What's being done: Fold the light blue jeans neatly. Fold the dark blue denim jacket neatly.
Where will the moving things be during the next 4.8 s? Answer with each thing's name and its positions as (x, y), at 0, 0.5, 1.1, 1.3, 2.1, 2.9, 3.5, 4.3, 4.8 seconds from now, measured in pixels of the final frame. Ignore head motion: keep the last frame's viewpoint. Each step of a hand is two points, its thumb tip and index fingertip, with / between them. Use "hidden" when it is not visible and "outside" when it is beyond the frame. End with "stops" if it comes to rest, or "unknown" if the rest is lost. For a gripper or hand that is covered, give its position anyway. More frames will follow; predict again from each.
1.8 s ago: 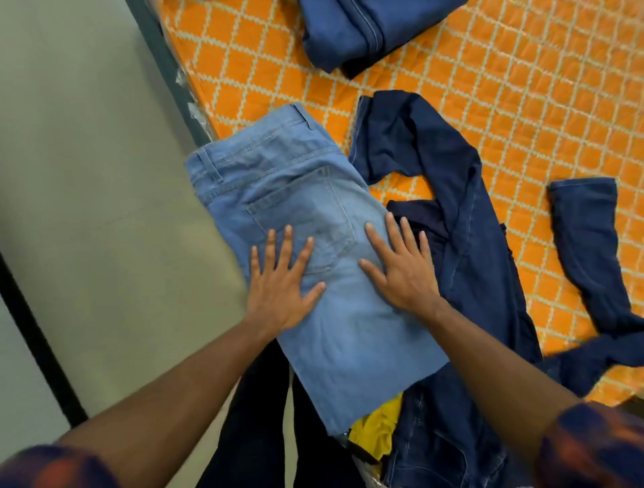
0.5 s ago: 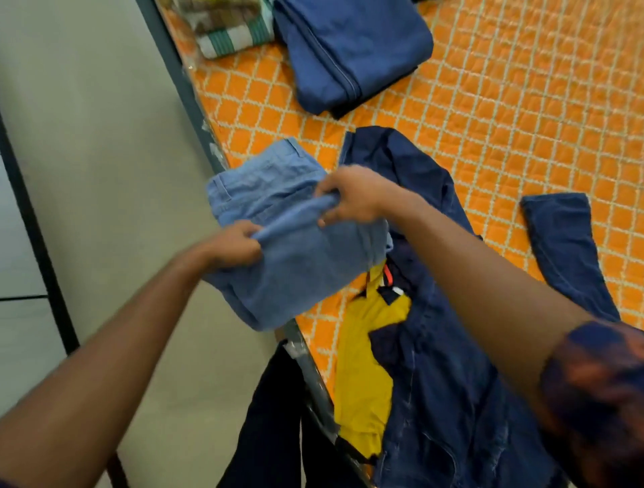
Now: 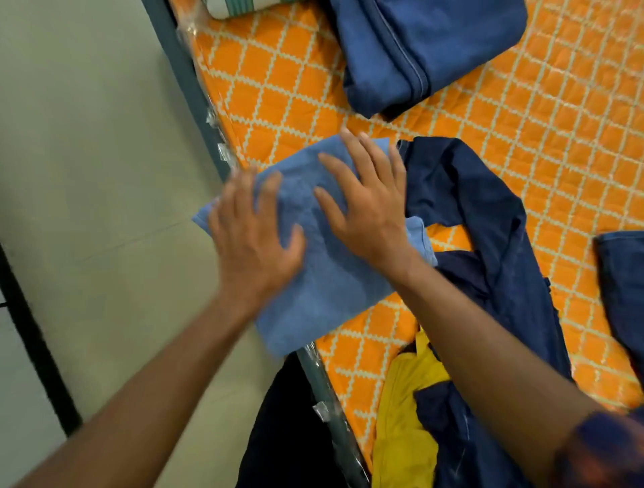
light blue jeans: (312, 247) (312, 247) (333, 242) (357, 283) outside (412, 12) stops
dark blue jeans: (513, 292) (513, 292) (513, 292) (513, 292) (513, 292) (513, 292) (514, 370) (528, 464) (463, 397)
left hand: (292, 227)/(276, 178) (351, 308)/(316, 251) (310, 316)/(317, 286) (293, 309)/(307, 293) outside (419, 4)/outside (422, 204)/(444, 175) (450, 305)/(456, 274) (451, 361)/(452, 310)
right hand: (324, 183)/(331, 156) (364, 212)/(387, 171) (362, 298)/(355, 273) (381, 288)/(385, 283) outside outside (488, 287)/(526, 272) (491, 319)/(486, 323) (497, 431)/(532, 419)

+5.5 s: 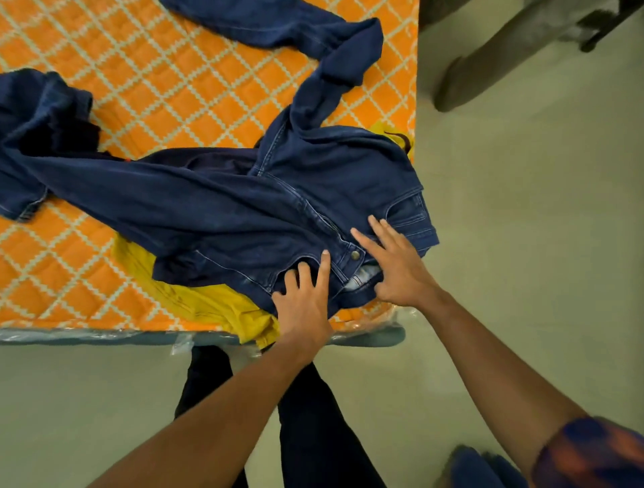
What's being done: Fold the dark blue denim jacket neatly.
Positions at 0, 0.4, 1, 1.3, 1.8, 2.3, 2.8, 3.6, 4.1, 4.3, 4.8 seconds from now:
dark blue jeans: (277, 206) (286, 213) (231, 264) (181, 343) (209, 410) hidden hidden hidden hidden hidden hidden
left hand: (325, 314)/(322, 250) (235, 274)/(277, 260) (136, 381)/(130, 362) (134, 389)/(135, 362) (132, 362)/(135, 352) (50, 369)/(60, 330) unknown
right hand: (381, 287)/(358, 228) (405, 257)/(403, 233) (338, 369)/(350, 359) (329, 348)/(347, 341) (355, 333)/(362, 302) (372, 341)/(370, 316) unknown

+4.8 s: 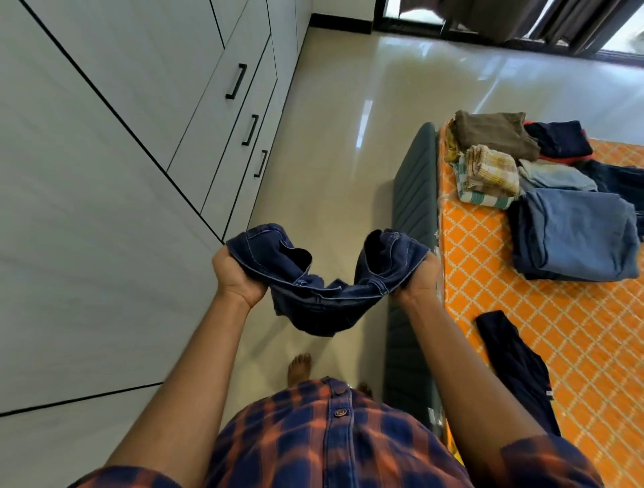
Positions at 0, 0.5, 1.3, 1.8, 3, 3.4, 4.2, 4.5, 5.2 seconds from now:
dark blue jeans: (324, 297) (333, 298) (339, 308) (332, 306) (315, 310) (306, 310) (299, 306) (292, 305) (293, 285)
left hand: (247, 242)/(265, 234) (322, 239)/(325, 237) (324, 280)/(322, 267) (312, 290)/(307, 279) (283, 305)/(275, 298) (272, 294)/(265, 284) (284, 286)/(281, 280) (286, 278)/(282, 271) (262, 248)/(271, 241)
right hand: (406, 250)/(397, 240) (353, 244)/(344, 247) (350, 303)/(361, 281) (371, 302)/(366, 297) (362, 306)/(360, 302) (340, 314)/(345, 304) (331, 301)/(330, 304) (314, 307)/(317, 306) (313, 274)/(310, 279)

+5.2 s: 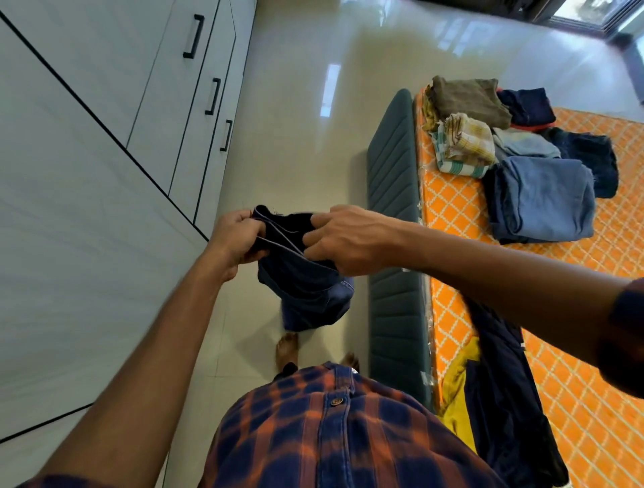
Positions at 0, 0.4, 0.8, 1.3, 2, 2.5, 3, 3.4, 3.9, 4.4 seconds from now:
dark blue jeans: (302, 272) (315, 246) (315, 207) (328, 176) (348, 146) (358, 126) (358, 147) (349, 112) (373, 94) (333, 158)
left hand: (262, 233)/(272, 225) (254, 213)/(270, 209) (258, 149)/(272, 152) (299, 139)/(283, 100) (332, 22)/(328, 33) outside/(348, 4) (337, 12)/(340, 36) outside outside (299, 110)/(319, 129)
right hand: (324, 259)/(321, 264) (363, 204)/(360, 212) (361, 170)/(374, 164) (376, 138)/(383, 106) (407, 64)/(416, 40) (425, 61)/(433, 34) (424, 75)/(425, 57) outside (448, 32)/(441, 37) (431, 125)/(377, 161)

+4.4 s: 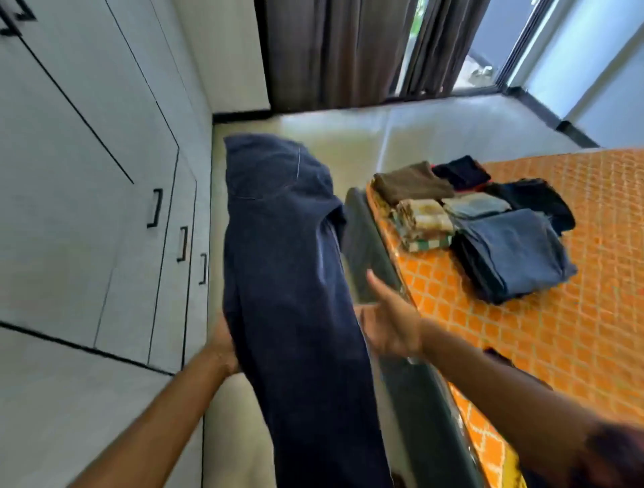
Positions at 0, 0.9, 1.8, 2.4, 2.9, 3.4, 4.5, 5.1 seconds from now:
dark blue jeans: (297, 312) (371, 391) (623, 329) (553, 422) (486, 378) (487, 369) (513, 385) (580, 182)
left hand: (252, 283)/(275, 297) (340, 414)/(343, 393) (627, 392)/(617, 387) (534, 435)/(530, 439) (452, 346)/(439, 326) (506, 407)/(484, 370) (510, 376)/(515, 381) (574, 181)/(578, 176)
right hand: (377, 264)/(341, 299) (395, 420)/(406, 344) outside (615, 432)/(599, 419) (492, 332)/(491, 315) (506, 401)/(504, 378) (550, 390)/(541, 380) (620, 182)/(603, 166)

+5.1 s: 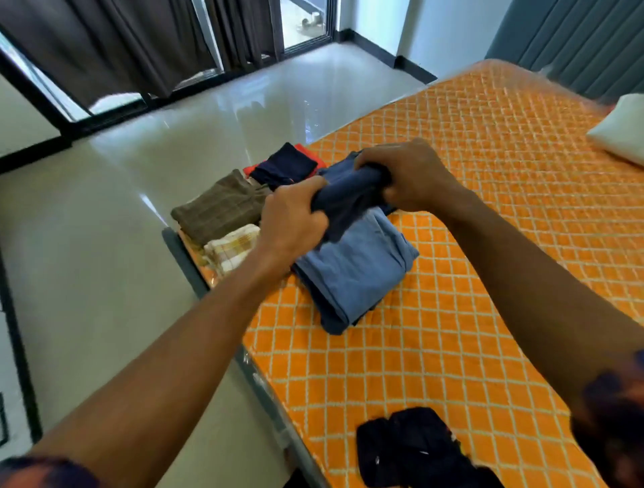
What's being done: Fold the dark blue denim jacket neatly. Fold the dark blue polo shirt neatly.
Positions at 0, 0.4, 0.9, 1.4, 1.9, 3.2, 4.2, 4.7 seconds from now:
dark blue jeans: (347, 193) (347, 242) (349, 249) stops
navy polo shirt: (423, 455) (423, 455) (423, 455) outside outside outside outside outside
left hand: (319, 213)/(327, 200) (357, 286)/(349, 283) (355, 285)/(335, 240) (372, 424)/(373, 401) (392, 424)/(397, 428) (322, 467)/(324, 478) outside outside
right hand: (380, 188)/(357, 170) (389, 283)/(380, 278) (342, 256)/(348, 233) (429, 464)/(442, 436) (480, 440)/(470, 440) (382, 452)/(379, 449) outside outside

